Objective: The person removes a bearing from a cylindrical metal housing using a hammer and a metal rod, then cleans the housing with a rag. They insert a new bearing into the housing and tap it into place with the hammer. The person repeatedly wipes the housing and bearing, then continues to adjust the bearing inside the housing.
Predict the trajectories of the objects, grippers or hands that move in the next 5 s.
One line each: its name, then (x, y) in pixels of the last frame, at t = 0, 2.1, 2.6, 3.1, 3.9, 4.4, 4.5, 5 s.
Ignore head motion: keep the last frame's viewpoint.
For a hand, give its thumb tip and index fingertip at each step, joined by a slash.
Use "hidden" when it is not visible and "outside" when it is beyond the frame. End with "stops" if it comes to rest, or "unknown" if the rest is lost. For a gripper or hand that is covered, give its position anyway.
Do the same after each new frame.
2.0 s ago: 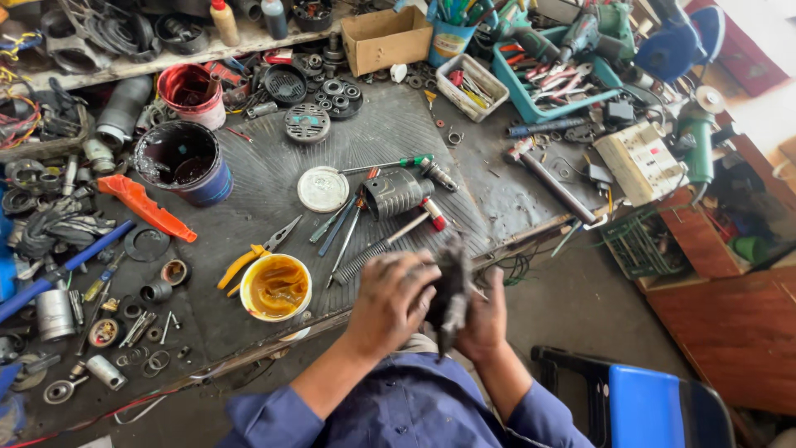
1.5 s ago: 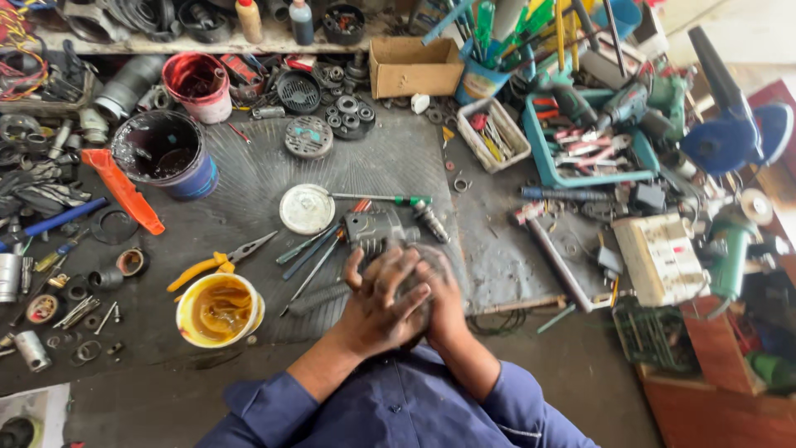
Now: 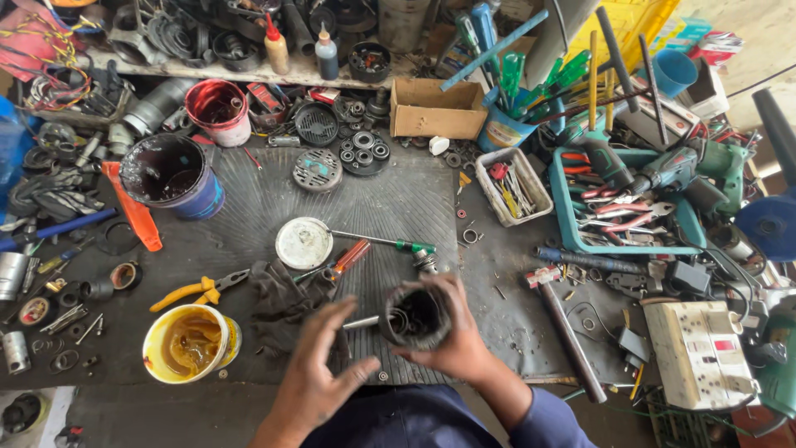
dark ribbed cylindrical metal housing: (415, 316) outside outside outside outside outside outside (481, 372)
dirty grey rag: (284, 305) hidden hidden hidden outside outside (342, 388) (335, 282)
right hand: (395, 353)/(419, 278) outside outside outside outside outside/(406, 429) outside/(384, 418) (467, 404)/(507, 334)

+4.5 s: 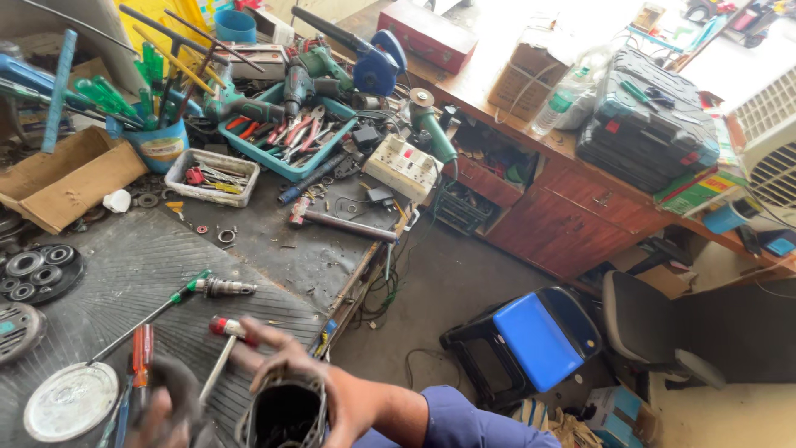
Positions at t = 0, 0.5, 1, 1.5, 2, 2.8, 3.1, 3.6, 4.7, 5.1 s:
dark ribbed cylindrical metal housing: (286, 414) (302, 297) (267, 306) (267, 293) (263, 296) (268, 285) (261, 285) (275, 285) (266, 300) (268, 294)
dirty grey rag: (178, 396) (142, 388) outside stops
red-tipped mallet with ribbed grip: (211, 380) (211, 380) (211, 380) (211, 380) (211, 380) (211, 380) (211, 380) (206, 394) (220, 328) (247, 309)
orange-handled screwdriver: (142, 380) (142, 380) (144, 373) (99, 436) (241, 339) (125, 419) (180, 369) (112, 408) stops
left hand: (232, 392)/(193, 358) (149, 387)/(64, 382) (162, 369)/(132, 373) (112, 380)/outside (261, 329)/(216, 318) (120, 395)/(29, 391) (184, 371)/(172, 337) (218, 390)/(202, 381) (242, 354)/(190, 300) (295, 320)/(265, 300)
right hand: outside/(261, 387) (310, 319)/(294, 262) (274, 351)/(258, 273) (267, 339)/(267, 259) (258, 341)/(261, 267) (266, 325)/(248, 258) (261, 321)/(247, 258) (276, 323)/(262, 257) (265, 333)/(253, 272) (264, 325)/(257, 267)

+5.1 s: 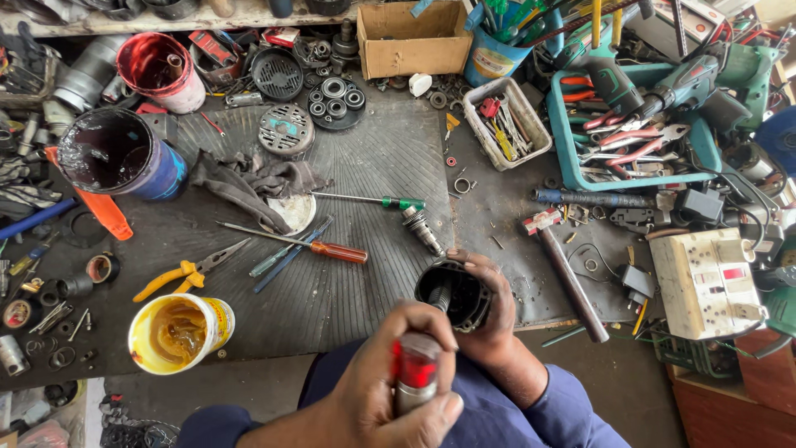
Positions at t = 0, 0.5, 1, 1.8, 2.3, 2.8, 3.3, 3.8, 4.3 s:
dark ribbed cylindrical metal housing: (453, 295) (473, 272) (471, 271) (427, 301) (418, 255) (401, 295) (411, 289) (497, 302) (490, 338)
red-tipped mallet with ribbed grip: (425, 336) (438, 329) (346, 344) (308, 374) (308, 374) (275, 335) (272, 330) (243, 299) (277, 255)
left hand: (451, 406)/(447, 342) (353, 392)/(385, 375) (219, 422)/(244, 426) outside outside/(309, 396) (310, 336)/(283, 286) (315, 331)/(296, 288) (239, 273)/(228, 233) (265, 242)/(254, 194)
right hand: (425, 310)/(469, 267) (450, 296)/(488, 238) (506, 252)/(447, 267) (447, 280)/(415, 291) (463, 299)/(471, 286) (386, 311)/(421, 257) (393, 304)/(443, 262) (502, 314)/(520, 279) (535, 339)/(487, 309)

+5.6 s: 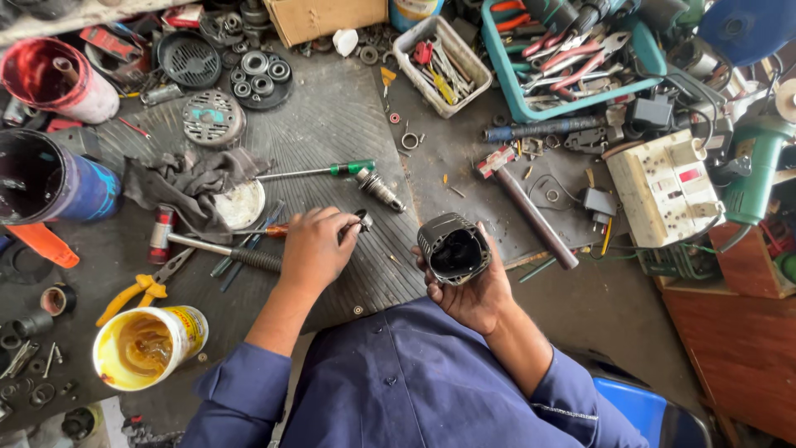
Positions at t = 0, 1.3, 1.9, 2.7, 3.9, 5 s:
dark ribbed cylindrical metal housing: (453, 248) (423, 216) (445, 159) stops
dirty grey rag: (193, 184) (193, 184) (193, 184) (193, 184) (193, 184) (310, 246)
steel needle bearing ring: (362, 221) (353, 232) (383, 267) (397, 240) (388, 251) (359, 257)
left hand: (357, 227)/(355, 221) (346, 240)/(344, 238) (360, 258)/(374, 255) (189, 218)/(184, 175) (261, 222)/(230, 191) (358, 278)/(354, 232)
right hand: (485, 225)/(426, 235) (452, 225)/(422, 247) (397, 274)/(391, 265) (407, 253)/(406, 242) (400, 265)/(399, 255) (380, 268)/(374, 264)

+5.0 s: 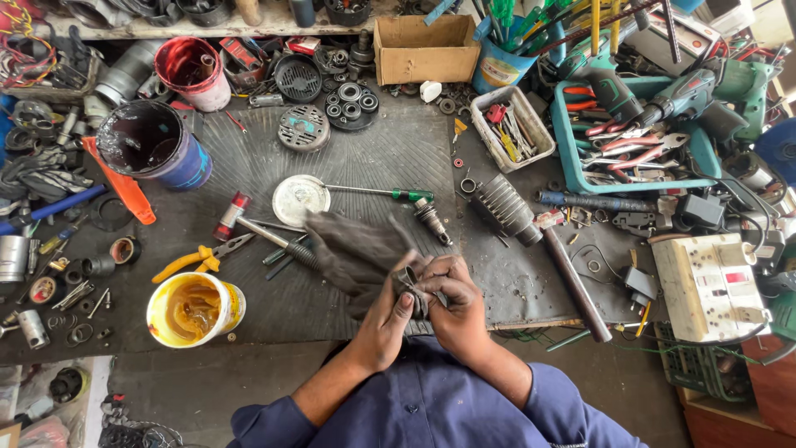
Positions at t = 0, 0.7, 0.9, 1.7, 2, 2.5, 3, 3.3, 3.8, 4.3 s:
dark ribbed cylindrical metal housing: (506, 209) (506, 209) (506, 209) (438, 276) (393, 298) (394, 301) (442, 295) (453, 304) (474, 333) (473, 349)
dirty grey rag: (363, 259) (346, 253) stops
steel needle bearing ring: (407, 279) (412, 291) (413, 289) (360, 295) (329, 304) (335, 296) (371, 290) (359, 319) (307, 370) (326, 388)
left hand: (406, 297)/(408, 255) (394, 284)/(404, 260) (407, 300)/(407, 283) (356, 322)/(348, 300) (320, 330)/(311, 307) (319, 319)/(316, 300) (355, 314)/(352, 295) (336, 352)/(333, 322) (313, 381)/(305, 366) (327, 399)/(311, 375)
right hand: (422, 295)/(418, 289) (422, 303)/(423, 296) (439, 275)/(450, 249) (411, 308)/(454, 245) (363, 330)/(413, 263) (368, 330)/(413, 257) (405, 330)/(464, 248) (421, 359)/(492, 254) (438, 391)/(508, 278) (431, 387)/(516, 293)

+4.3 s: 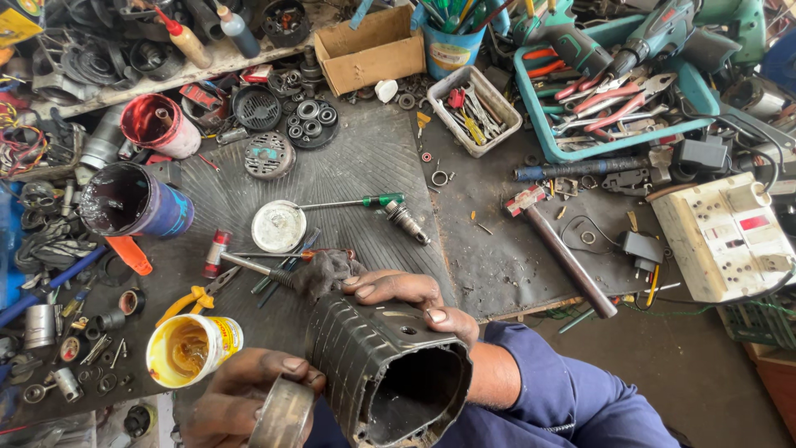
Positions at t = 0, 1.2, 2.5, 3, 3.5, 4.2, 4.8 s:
dark ribbed cylindrical metal housing: (386, 367) (354, 339) (364, 322) (360, 320) (361, 323) (357, 315) (360, 309)
steel needle bearing ring: (282, 416) (261, 343) (274, 333) (274, 329) (279, 326) (280, 317) (282, 314)
left hand: (287, 426)/(264, 406) (242, 377)/(251, 343) (254, 363)/(260, 330) (255, 362)/(262, 333) (260, 357)/(270, 335) (262, 351)/(269, 324) (267, 346)/(276, 324)
right hand: (368, 406)/(429, 301) (355, 400)/(384, 285) (359, 381)/(391, 266) (358, 373)/(389, 263) (363, 384)/(388, 277) (358, 375)/(385, 268) (358, 361)/(388, 253)

